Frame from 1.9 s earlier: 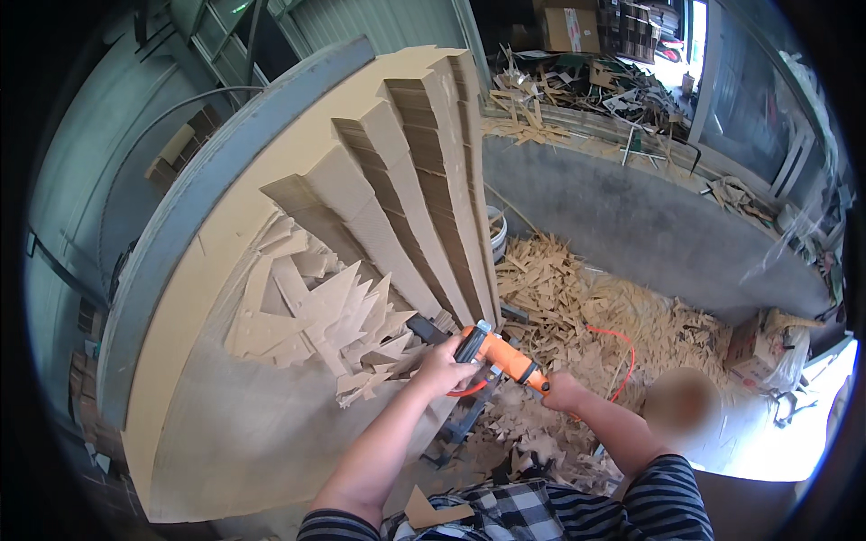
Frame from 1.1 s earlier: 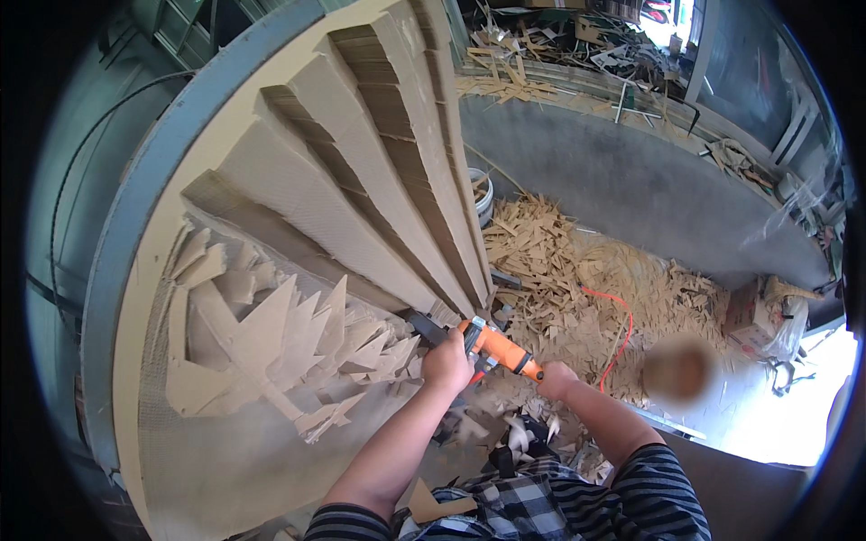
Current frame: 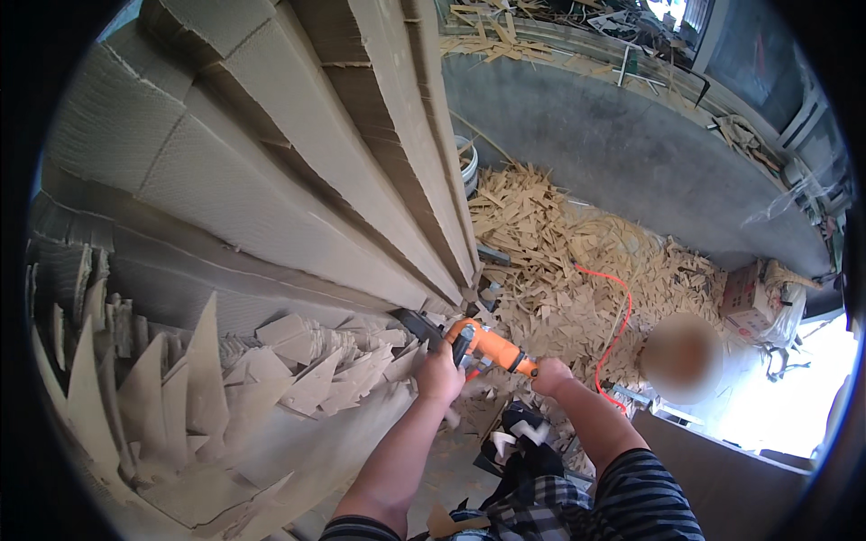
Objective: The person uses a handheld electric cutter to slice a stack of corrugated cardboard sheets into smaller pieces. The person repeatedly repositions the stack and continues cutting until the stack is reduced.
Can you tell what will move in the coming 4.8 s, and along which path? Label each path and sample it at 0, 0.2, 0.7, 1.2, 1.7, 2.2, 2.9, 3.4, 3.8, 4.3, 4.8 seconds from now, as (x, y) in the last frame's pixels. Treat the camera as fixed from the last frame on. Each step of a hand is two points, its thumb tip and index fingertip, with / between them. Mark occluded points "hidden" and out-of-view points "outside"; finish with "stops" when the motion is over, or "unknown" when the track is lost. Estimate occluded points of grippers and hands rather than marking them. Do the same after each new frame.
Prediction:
orange handheld cardboard cutter: (483, 342) (484, 344) (485, 351) (557, 333) hidden hidden outside (237, 521) (322, 496) (395, 465) (473, 454)
left hand: (461, 366)/(446, 348) (462, 368)/(449, 349) (470, 356)/(461, 346) (563, 460)/(557, 428) unknown
right hand: (537, 381)/(538, 371) (536, 380)/(538, 371) (538, 395)/(542, 391) (583, 423)/(597, 400) outside outside outside outside/(536, 512) (544, 524)/(544, 492) (537, 496)/(541, 466) (560, 483)/(568, 452)

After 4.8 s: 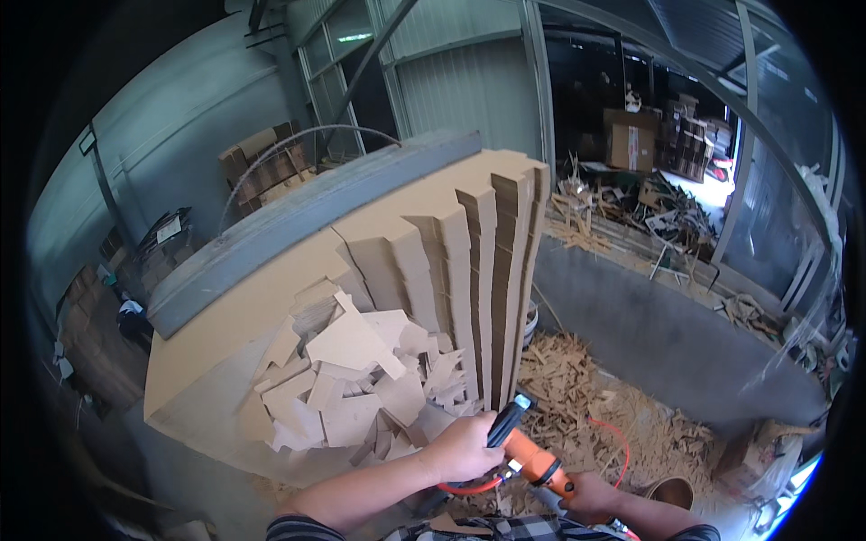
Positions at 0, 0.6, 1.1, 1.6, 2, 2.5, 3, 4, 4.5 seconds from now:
orange handheld cardboard cutter: (518, 445) (493, 388) (485, 394) (490, 404) (488, 420) (483, 417) (483, 422) (481, 431) (483, 432)
left hand: (505, 450)/(505, 427) (473, 395)/(476, 361) (462, 404)/(465, 373) (470, 418)/(471, 382) (468, 432)/(469, 404) (456, 428)/(456, 408) (457, 429)/(453, 416) (458, 437)/(454, 424) (459, 441)/(459, 427)
right hand: (559, 504)/(567, 489) (534, 467)/(540, 453) (529, 472)/(531, 460) (529, 475)/(535, 467) (527, 485)/(530, 477) (522, 478)/(526, 469) stops

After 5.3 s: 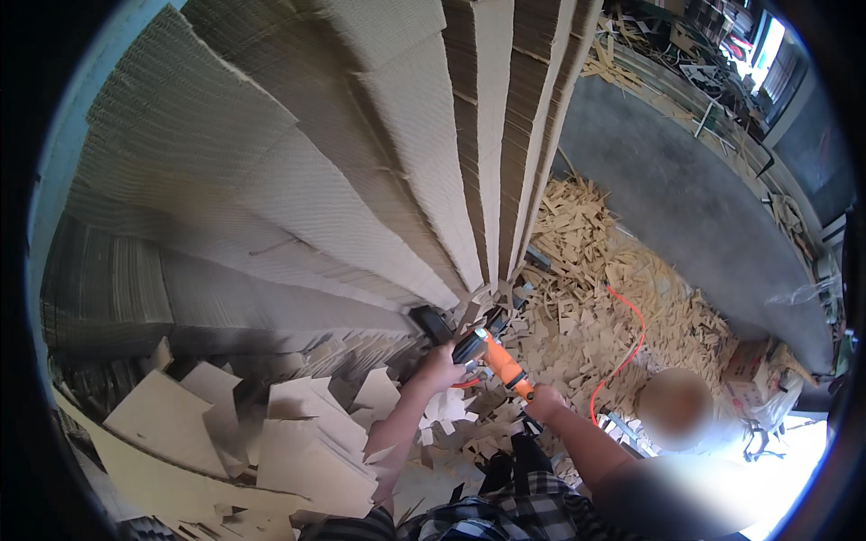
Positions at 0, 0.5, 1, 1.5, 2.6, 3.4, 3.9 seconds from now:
orange handheld cardboard cutter: (492, 353) (491, 351) (574, 414) outside (468, 414) (451, 393) (470, 392)
left hand: (465, 366)/(458, 348) (467, 358)/(464, 341) (566, 432)/(557, 412) unknown
right hand: (529, 406)/(535, 395) (527, 407)/(533, 400) (579, 453)/(586, 445) (625, 531)/(626, 503) (527, 460)/(534, 439) (505, 432)/(509, 414) (514, 436)/(521, 421)

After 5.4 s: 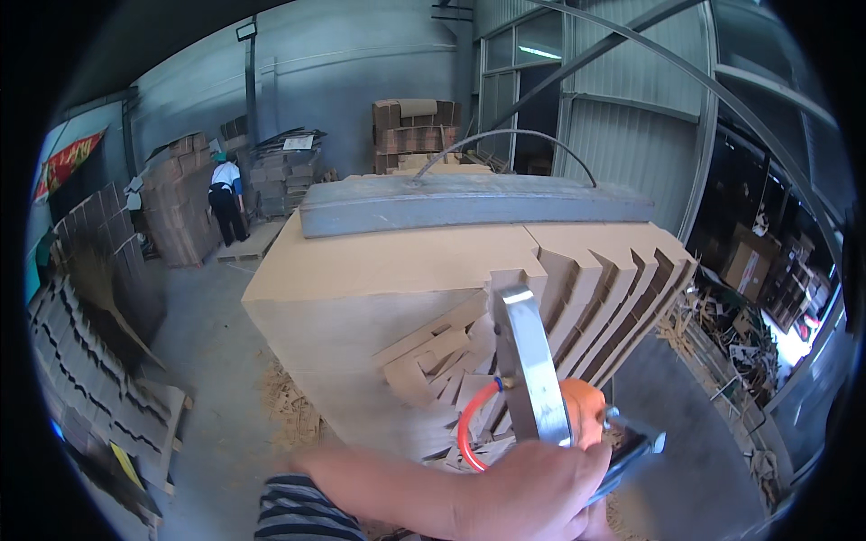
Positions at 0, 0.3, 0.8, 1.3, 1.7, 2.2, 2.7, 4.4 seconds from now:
orange handheld cardboard cutter: (576, 413) (571, 410) (546, 386) (542, 381) (535, 376) (511, 392) (514, 390) (512, 400)
left hand: (584, 500)/(584, 471) (585, 401)/(573, 389) (532, 335)/(533, 327) (519, 341)/(501, 341) (493, 326)/(476, 326) (485, 338)/(471, 338) (486, 346)/(478, 343) (505, 365)/(499, 354)
right hand: (557, 503)/(556, 494) (577, 525)/(588, 505) (566, 540)/(581, 522) outside/(575, 527) outside/(575, 530) outside/(557, 537) outside/(556, 532) outside/(526, 537)

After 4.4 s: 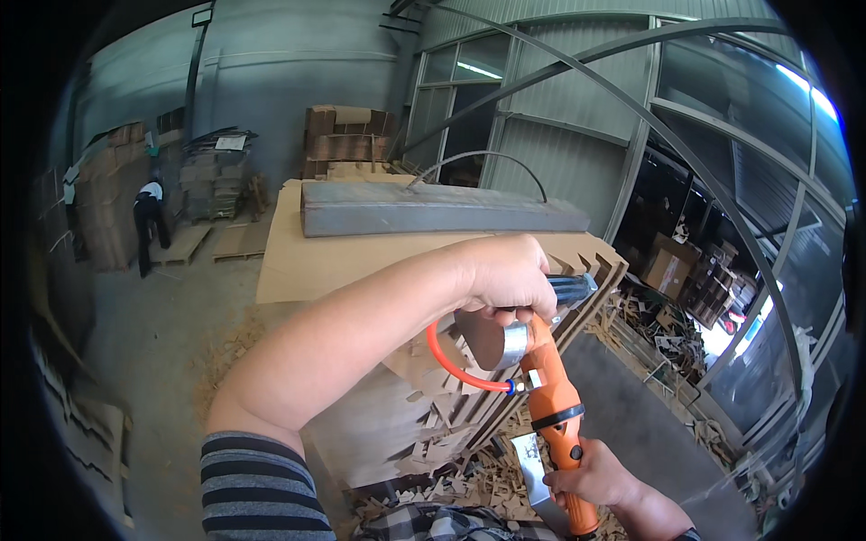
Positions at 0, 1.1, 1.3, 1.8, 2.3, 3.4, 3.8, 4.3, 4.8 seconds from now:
orange handheld cardboard cutter: (539, 352) (533, 353) (535, 359) (541, 354) (530, 358) (502, 396) (495, 407) (492, 415) (484, 412)
left hand: (551, 315)/(541, 311) (531, 307)/(529, 302) (536, 313)/(534, 308) (541, 304)/(537, 304) (524, 313)/(527, 308) (505, 374)/(512, 362) (494, 399)/(505, 377) (480, 401)/(492, 378) (477, 407)/(482, 384)
right hand: (548, 481)/(555, 473) (546, 482)/(551, 469) (544, 484)/(550, 472) (556, 480)/(561, 466) (545, 478)/(549, 468) (517, 496)/(517, 489) (497, 499)/(502, 494) (490, 500)/(499, 489) (485, 501)/(488, 490)

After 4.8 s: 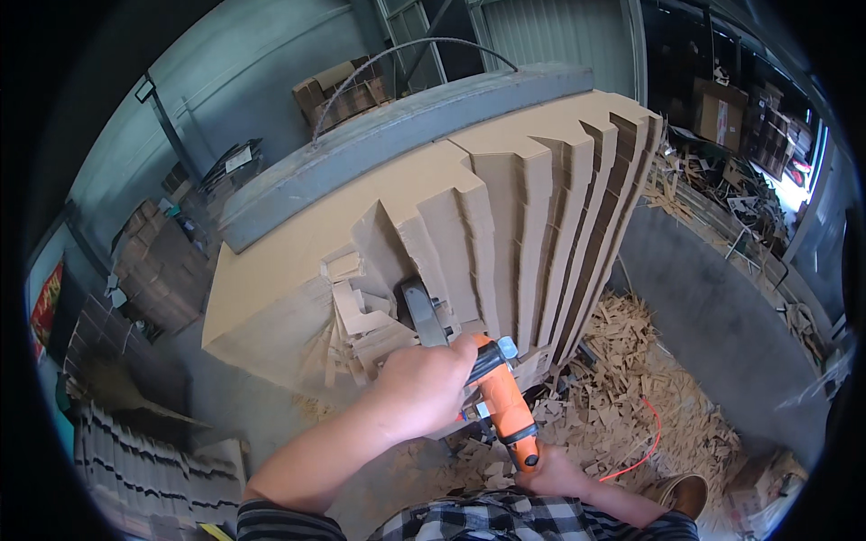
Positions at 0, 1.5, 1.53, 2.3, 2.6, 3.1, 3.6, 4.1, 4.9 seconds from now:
orange handheld cardboard cutter: (491, 377) (486, 375) (484, 375) (531, 436) (491, 453) (433, 478) (412, 508) (453, 479) (460, 487)
left hand: (456, 389)/(455, 359) (445, 383)/(443, 353) (443, 382)/(441, 353) (514, 449)/(502, 429) (481, 466)/(467, 450) (433, 491)/(420, 473) (408, 523)/(400, 521) (464, 492)/(453, 485) (442, 495)/(445, 487)
right hand: (517, 476)/(526, 458) (517, 471)/(523, 456) (517, 471)/(523, 456) (562, 484)/(571, 466) (507, 467)/(514, 448) (516, 459)/(508, 439) (494, 373)/(485, 336) (542, 391)/(537, 366) (487, 522)/(501, 509)

